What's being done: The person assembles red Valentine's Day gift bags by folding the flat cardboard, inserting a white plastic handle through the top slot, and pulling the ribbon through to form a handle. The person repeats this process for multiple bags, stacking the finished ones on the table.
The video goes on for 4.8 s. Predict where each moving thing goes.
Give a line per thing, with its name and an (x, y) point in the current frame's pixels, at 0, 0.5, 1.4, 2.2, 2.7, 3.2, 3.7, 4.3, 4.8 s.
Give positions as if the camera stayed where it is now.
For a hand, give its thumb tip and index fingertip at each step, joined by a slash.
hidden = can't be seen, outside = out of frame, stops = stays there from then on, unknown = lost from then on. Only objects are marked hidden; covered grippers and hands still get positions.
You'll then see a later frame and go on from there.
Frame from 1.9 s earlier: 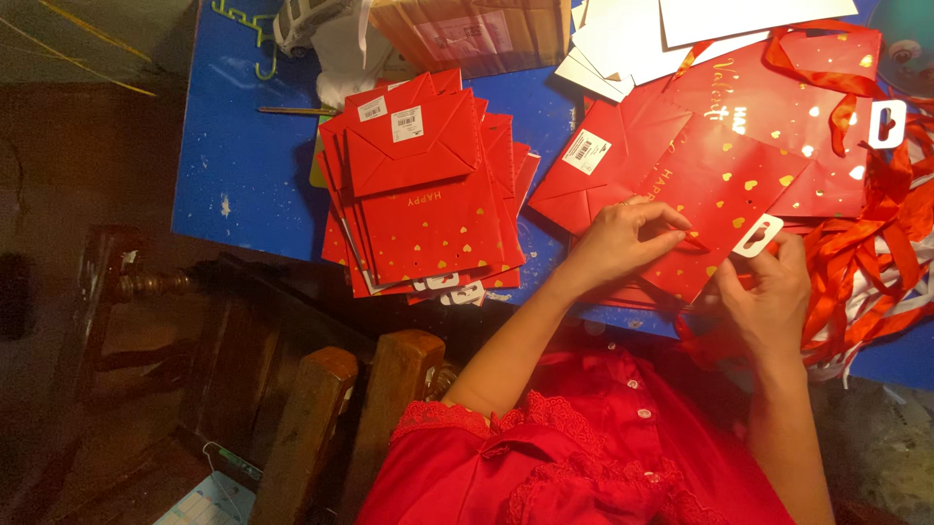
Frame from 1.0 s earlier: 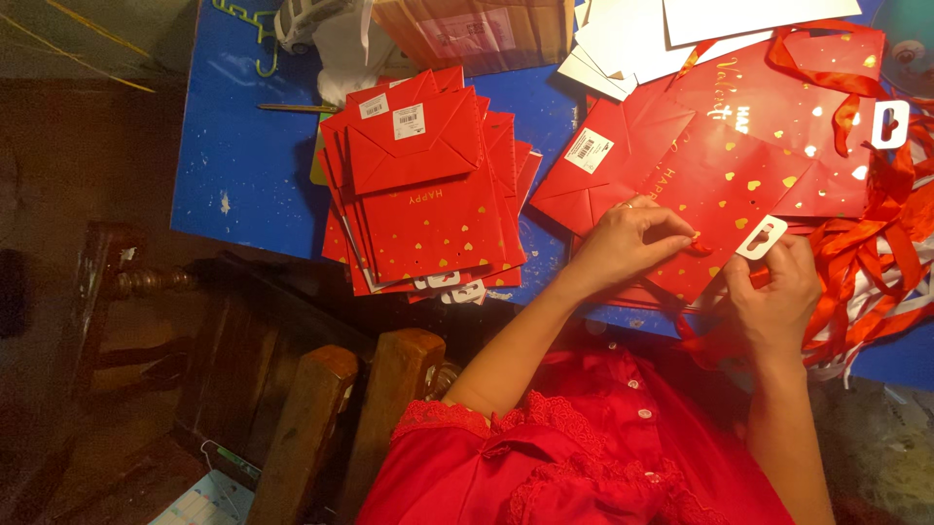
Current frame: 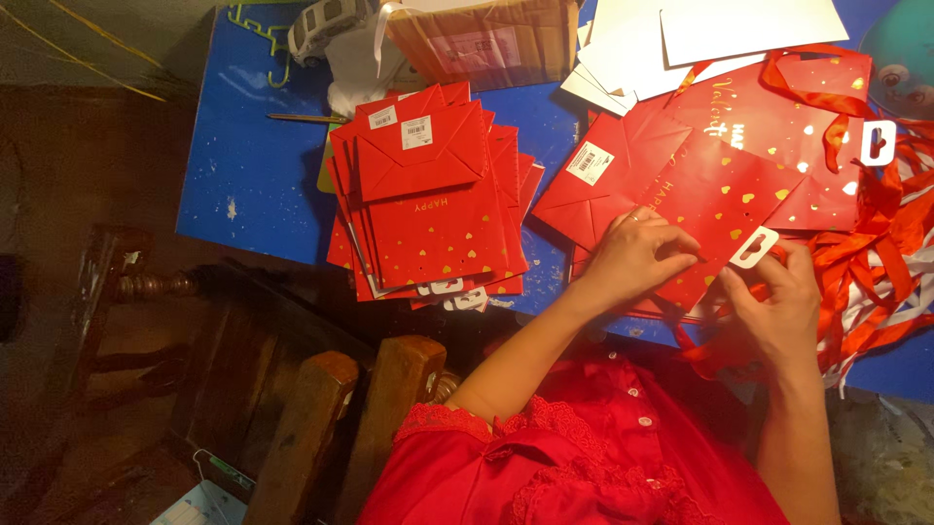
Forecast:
red satin ribbon handle: (699, 257) (703, 257) (703, 256) (696, 259) (703, 269) (705, 271) (730, 268) (716, 256) (710, 256)
left hand: (694, 261)/(691, 248) (697, 262)/(695, 248) (693, 261)/(694, 253) (689, 265)/(688, 255) (694, 271)/(692, 260) (699, 270)/(698, 262) (727, 288)/(699, 251) (709, 263)/(692, 216) (709, 270)/(711, 224)
right hand: (726, 273)/(739, 253) (730, 269)/(740, 254) (730, 266)/(739, 251) (725, 267)/(733, 251) (723, 273)/(733, 254) (734, 271)/(742, 259) (757, 265)/(762, 272) (734, 262)/(738, 266) (721, 256)/(732, 246)

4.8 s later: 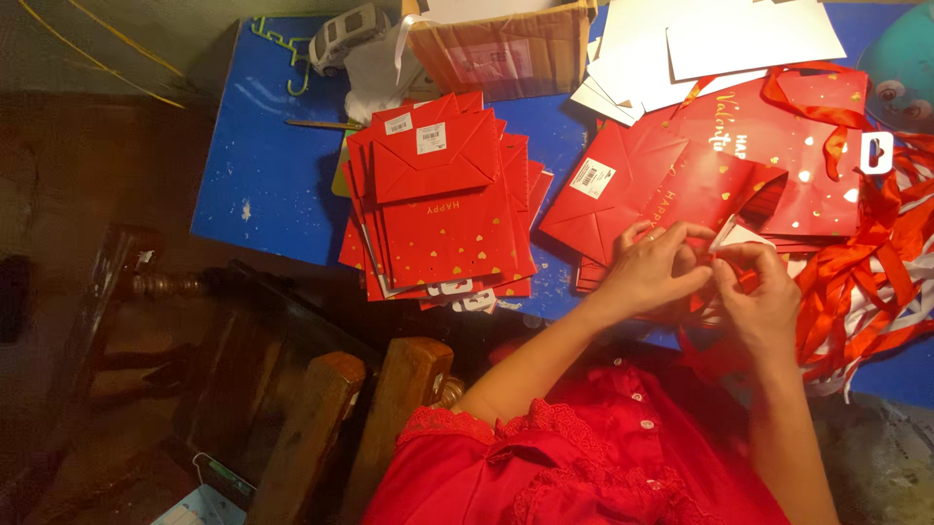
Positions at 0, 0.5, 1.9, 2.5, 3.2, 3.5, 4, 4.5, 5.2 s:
red satin ribbon handle: (708, 262) (706, 269) (696, 279) (688, 280) (681, 282) (684, 283) stops
left hand: (707, 276)/(708, 232) (698, 275)/(697, 253) (687, 262)/(690, 243) (682, 267)/(684, 262) (682, 265)/(680, 242) (685, 264)/(685, 240) (687, 262)/(686, 239) (690, 258)/(689, 238) (689, 265)/(686, 245)
right hand: (718, 263)/(729, 253) (719, 269)/(729, 255) (721, 266)/(710, 255) (709, 267)/(696, 259) (707, 276)/(696, 262) (713, 264)/(710, 254) (712, 270)/(706, 263) (715, 273)/(712, 265) (714, 277)/(714, 275)

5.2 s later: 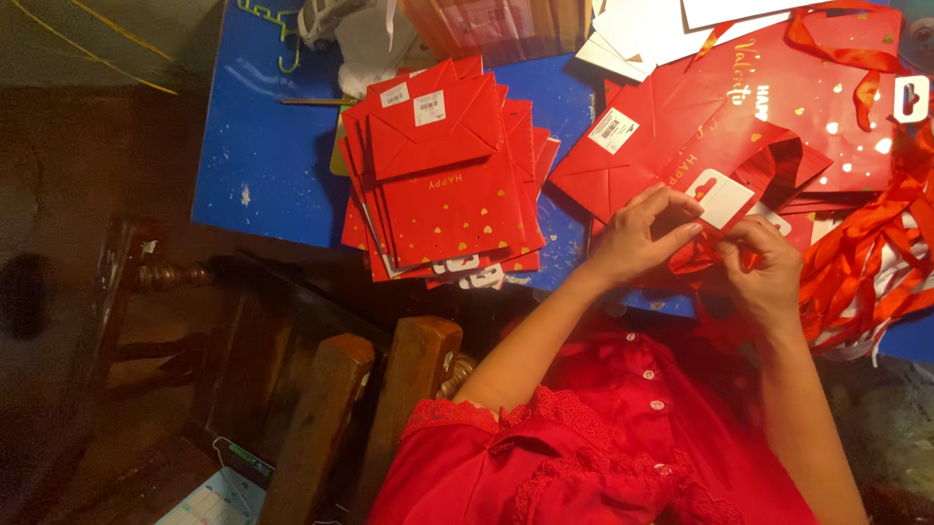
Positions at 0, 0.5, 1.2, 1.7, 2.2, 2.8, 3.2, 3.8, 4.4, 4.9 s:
red Valentine gift bag with gold hearts: (683, 175) (667, 181) (663, 178) (661, 179) (660, 181) (663, 188) (657, 180) (658, 137) (654, 156) (611, 147)
left hand: (697, 230)/(695, 210) (677, 233)/(675, 216) (675, 243)/(680, 231) (670, 246)/(679, 236) (660, 209)/(655, 186) (717, 280)/(700, 206) (670, 235)/(659, 230) (554, 79)/(559, 83) (571, 113)/(569, 87) (513, 91)/(511, 81)
right hand: (722, 242)/(723, 240) (705, 243)/(707, 238) (697, 235)/(700, 240) (708, 230)/(703, 229) (738, 218)/(730, 208) (854, 200)/(886, 177) (747, 234)/(743, 221) (641, 186)/(642, 182) (599, 163)/(598, 159) (659, 195)/(645, 185)

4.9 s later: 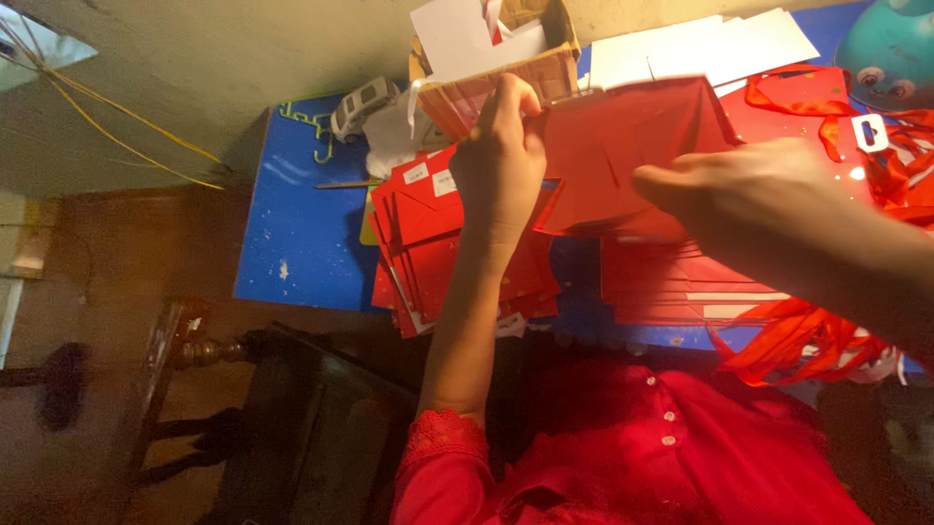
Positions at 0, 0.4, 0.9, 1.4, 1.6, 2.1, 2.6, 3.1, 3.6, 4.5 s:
red Valentine gift bag with gold hearts: (635, 160) (644, 178) (648, 206) (653, 210) (655, 211) (674, 224) (676, 228) (578, 193) (469, 219) (468, 230)
white cardboard insert: hidden (855, 46) (801, 64) (749, 50) (726, 65) stops
red Valentine gift bag with gold hearts: (788, 124) (788, 124) (788, 124) (788, 124) (788, 124) (788, 124) (788, 124) (788, 124) (788, 124) (768, 147)
left hand: (529, 120)/(526, 107) (568, 185)/(559, 170) (652, 337)/(653, 299) (621, 205)/(570, 154) (599, 204)/(533, 163) (594, 200)/(570, 151) (599, 216)/(587, 186) (489, 203)/(483, 175) (495, 212)/(485, 194) (747, 236)/(753, 190)
right hand: (693, 203)/(676, 196) (908, 103)/(902, 109) (824, 113)/(826, 121) (790, 84)/(782, 86) (768, 106)/(753, 99) (735, 153)/(734, 116) (773, 156)/(762, 146) (670, 154)/(664, 112) (545, 220)/(531, 190) (767, 234)/(773, 203)

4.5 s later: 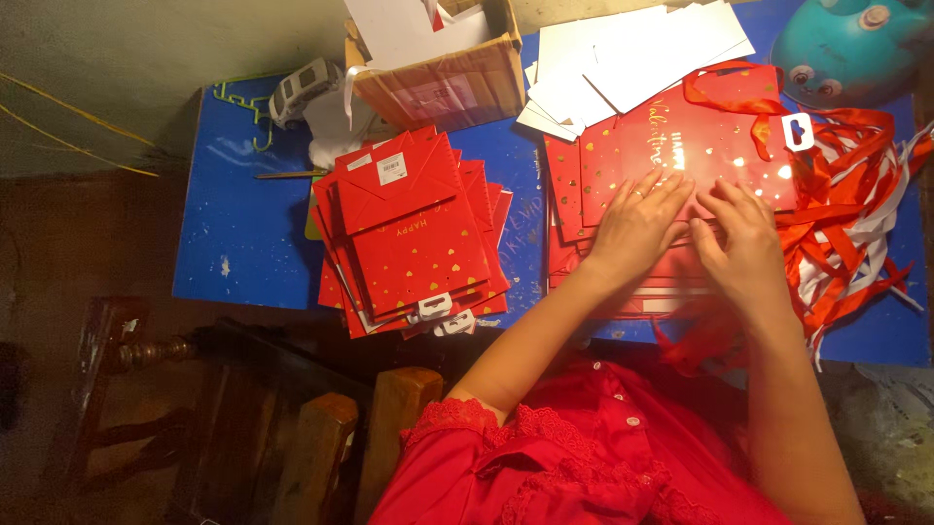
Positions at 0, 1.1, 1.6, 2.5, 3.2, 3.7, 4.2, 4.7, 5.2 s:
red Valentine gift bag with gold hearts: (687, 146) (685, 183) (701, 204) (622, 222) (604, 224) stops
red satin ribbon handle: (760, 137) (760, 137) (715, 214) (690, 223) (664, 233) stops
left hand: (681, 225)/(687, 181) (627, 255)/(630, 234) (731, 219)/(716, 201) (692, 243)/(682, 234) (652, 234)/(656, 220) (649, 229)/(659, 230) (646, 238)/(650, 235) stops
right hand: (698, 224)/(704, 194) (732, 247)/(748, 208) (729, 264)/(736, 225) (713, 253)/(732, 224) (698, 242)/(708, 252) (698, 251)/(707, 248) (655, 277)/(651, 263) (673, 248)/(669, 225) (659, 243)/(659, 241)

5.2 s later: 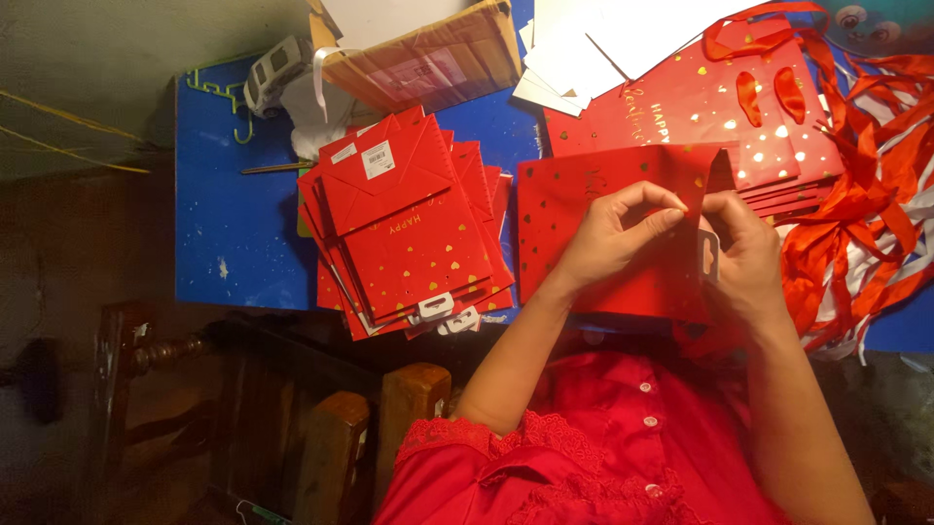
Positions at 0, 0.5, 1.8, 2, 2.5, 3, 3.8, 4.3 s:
red Valentine gift bag with gold hearts: (625, 233) (619, 236) (663, 247) (676, 247) (678, 255) (672, 265) stops
red satin ribbon handle: (690, 213) (715, 229) (746, 250) (760, 260) (745, 271) stops
left hand: (674, 216)/(680, 212) (651, 223)/(658, 220) (729, 251)/(734, 248) (742, 257)/(744, 254) (732, 266)/(735, 259) (738, 279)/(742, 270) (728, 270)/(728, 267) (731, 275)/(735, 263)
right hand: (690, 218)/(688, 215) (767, 229)/(761, 240) (747, 264)/(754, 245) (768, 269)/(777, 258) (768, 276)/(781, 267) (763, 288)/(776, 277) (756, 287)/(766, 278) (753, 288)/(763, 277)

